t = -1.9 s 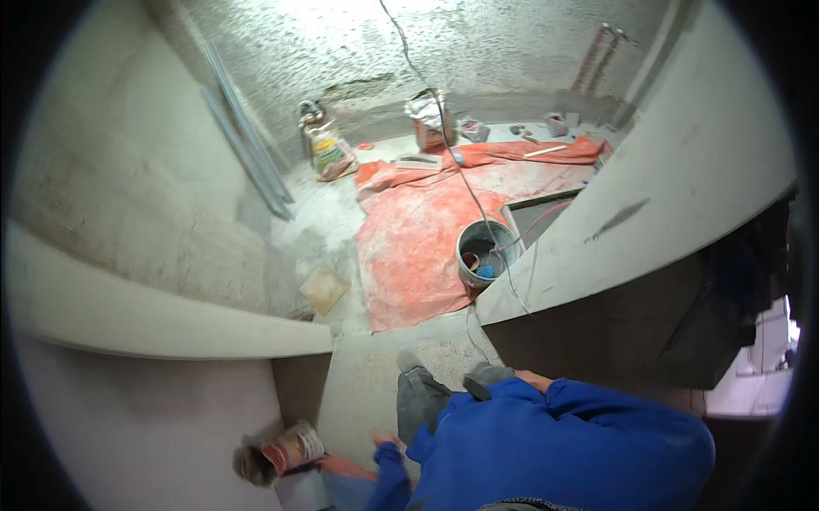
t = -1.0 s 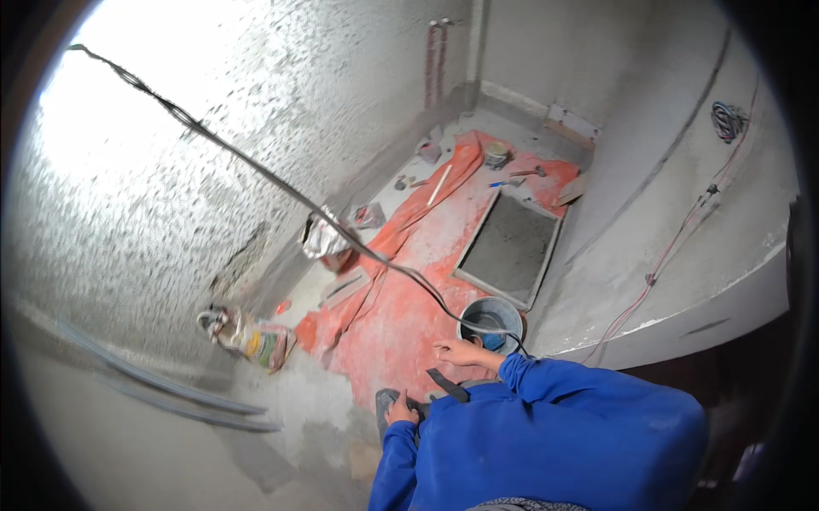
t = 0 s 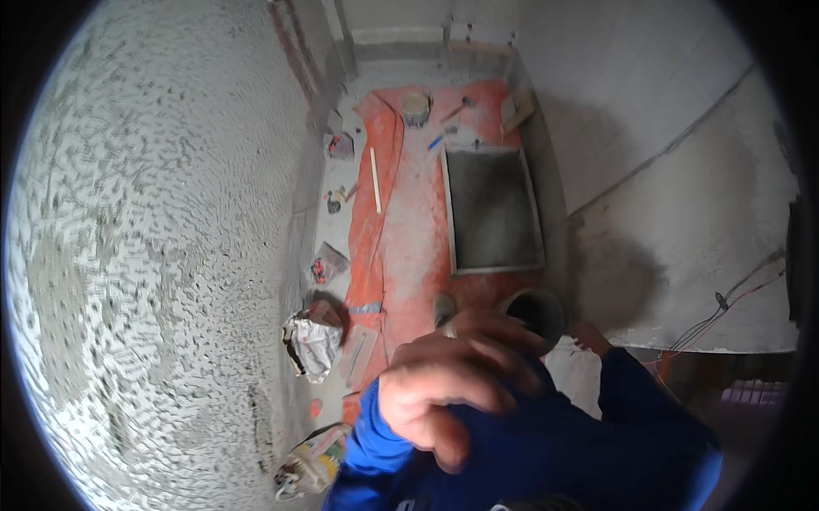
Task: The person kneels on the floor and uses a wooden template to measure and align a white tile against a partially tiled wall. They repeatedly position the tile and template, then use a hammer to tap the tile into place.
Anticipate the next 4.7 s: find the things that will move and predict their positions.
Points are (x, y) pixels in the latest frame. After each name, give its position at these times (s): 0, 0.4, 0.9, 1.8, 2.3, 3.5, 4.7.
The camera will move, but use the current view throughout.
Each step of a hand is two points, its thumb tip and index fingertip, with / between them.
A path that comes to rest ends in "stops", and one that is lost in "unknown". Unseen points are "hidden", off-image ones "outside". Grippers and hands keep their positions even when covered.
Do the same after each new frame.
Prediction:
left hand: (448, 450)/(501, 398) (581, 15)/(592, 58) outside (382, 83)/(385, 84) (385, 39)/(386, 43) (410, 70)/(413, 71) (429, 71)/(434, 68)
right hand: (571, 330)/(571, 334) (507, 321)/(507, 315) (469, 200)/(470, 203) (420, 82)/(422, 83) (420, 55)/(420, 60) (454, 83)/(454, 87) (457, 82)/(458, 85)

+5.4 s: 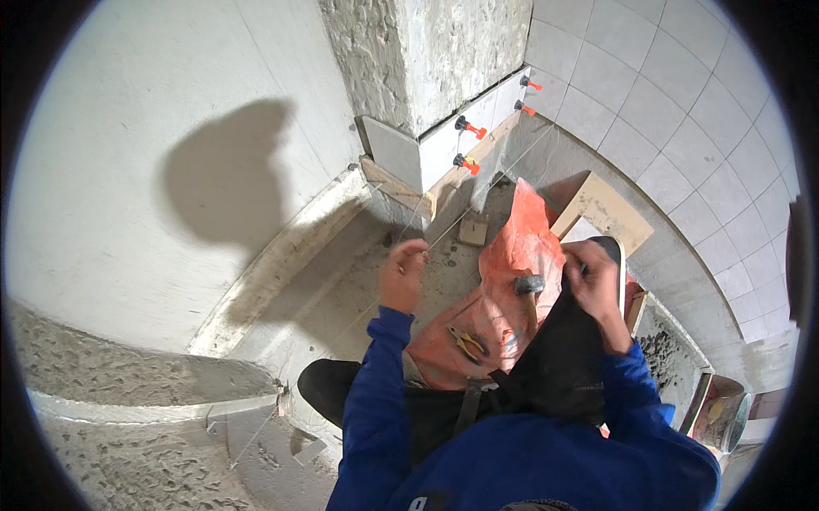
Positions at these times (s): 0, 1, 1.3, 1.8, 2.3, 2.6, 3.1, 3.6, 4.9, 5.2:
large beige square template board: (604, 215) (604, 215) (604, 215) (604, 215) (604, 215) (604, 215) (604, 215) (604, 225) (656, 142) (454, 215)
small white square tile: (580, 231) (580, 231) (580, 231) (585, 239) (577, 245) (572, 286) (560, 316) (563, 308) hidden hidden
left hand: (420, 257)/(418, 240) (395, 183)/(377, 158) (387, 200)/(382, 174) (357, 254)/(337, 226) (336, 254)/(323, 233) (363, 255)/(357, 236) (356, 267)/(353, 245) (318, 290)/(307, 272) (458, 271)/(454, 230) (333, 271)/(365, 246)
right hand: (571, 261)/(566, 251) (565, 258)/(567, 237) (594, 250)/(597, 235) (592, 257)/(596, 242) (583, 258)/(583, 255) (583, 300)/(584, 305) (560, 336)/(560, 339) (622, 251)/(638, 255) (777, 225)/(766, 201) (592, 207)/(575, 197)

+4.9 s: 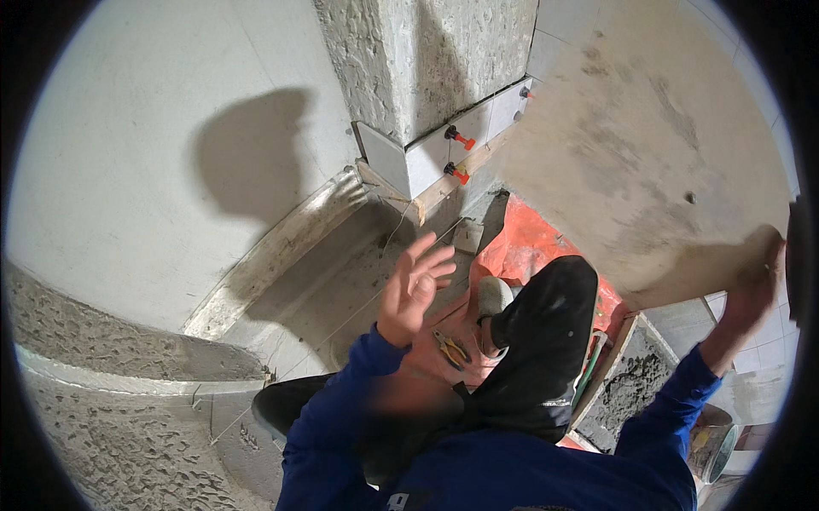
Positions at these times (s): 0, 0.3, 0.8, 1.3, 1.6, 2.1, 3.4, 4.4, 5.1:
large beige square template board: (640, 160) (431, 224) (356, 280) (357, 270) (367, 276) (448, 275) (486, 211) (493, 219) (568, 204)
left hand: (421, 277)/(428, 237) (314, 267)/(348, 246) (277, 295)/(295, 284) (281, 279)/(296, 270) (292, 290)/(309, 279) (370, 294)/(386, 285) (427, 204)/(433, 199) (413, 290)/(426, 292) (465, 327)/(460, 334)
right hand: (773, 255)/(764, 229) (567, 224)/(553, 213) (440, 280)/(437, 264) (432, 278)/(425, 269) (442, 283)/(435, 272) (522, 296)/(512, 284) (549, 217)/(535, 213) (544, 239)/(524, 227) (605, 268)/(584, 261)

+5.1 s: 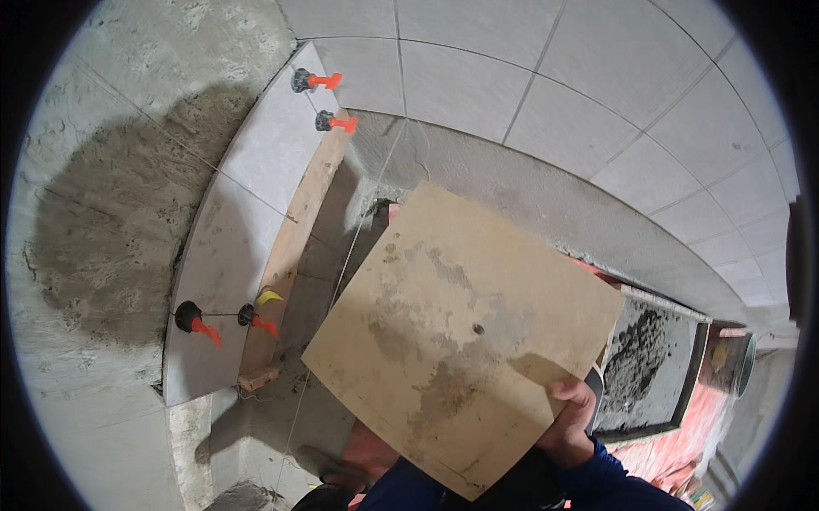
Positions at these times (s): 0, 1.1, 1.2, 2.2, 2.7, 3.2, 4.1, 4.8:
large beige square template board: (461, 335) (452, 344) (454, 345) (408, 401) (346, 477) (290, 487) (225, 465) (215, 427)
left hand: (404, 412)/(406, 407) (442, 373)/(433, 367) (444, 371)/(435, 364) (371, 431)/(357, 424) (372, 427)/(359, 418) (364, 446)/(357, 433) (204, 503)/(209, 479) (189, 481)/(193, 460)
right hand: (560, 390)/(524, 356) (559, 394)/(530, 350) (560, 395)/(532, 353) (548, 428)/(529, 418) (454, 490)/(426, 473) (371, 499)/(338, 474) (269, 488)/(252, 466) (334, 395)/(330, 385)

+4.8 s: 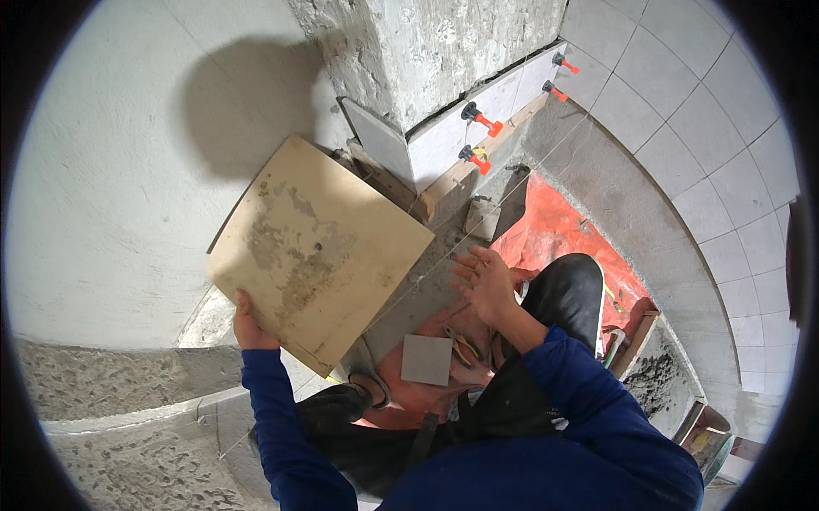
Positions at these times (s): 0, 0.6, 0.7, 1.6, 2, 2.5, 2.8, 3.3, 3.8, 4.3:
large beige square template board: (314, 250) (333, 244) (332, 244) (337, 236) (348, 243) (349, 243) stops
left hand: (239, 291)/(256, 275) (250, 272)/(266, 260) (249, 269)/(265, 258) (256, 260)/(273, 252) (270, 262)/(286, 255) (273, 261)/(291, 254) (276, 260)/(293, 254) stops
right hand: (479, 251)/(468, 250) (472, 239)/(445, 241) (472, 239)/(446, 240) (468, 247)/(442, 240) (469, 249)/(446, 245) (467, 245)/(446, 244) (464, 246)/(443, 243) (468, 244)/(448, 244) (468, 242)/(451, 247) (455, 252)/(449, 254)

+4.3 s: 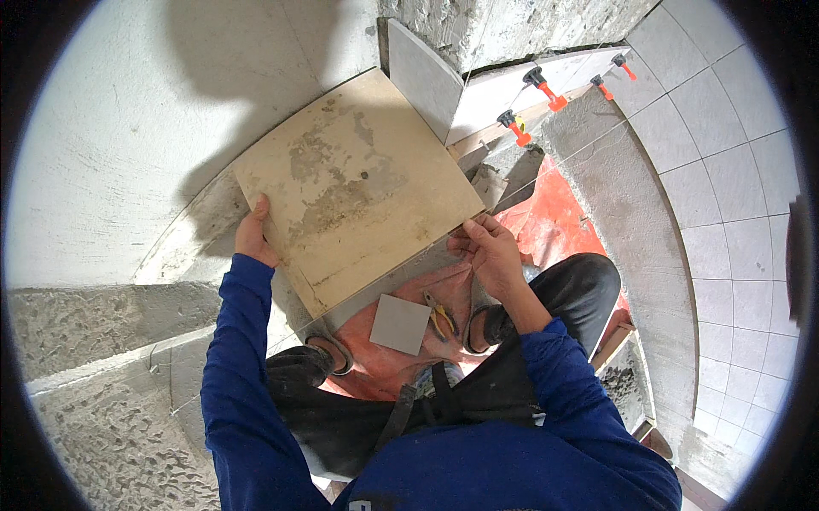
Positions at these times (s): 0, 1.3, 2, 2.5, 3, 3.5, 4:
right hand: (470, 220)/(461, 221) (493, 209)/(483, 212) (488, 214)/(478, 215) (487, 210)/(475, 212) (498, 206)/(484, 209) (494, 206)/(483, 208) (505, 203)/(484, 205)

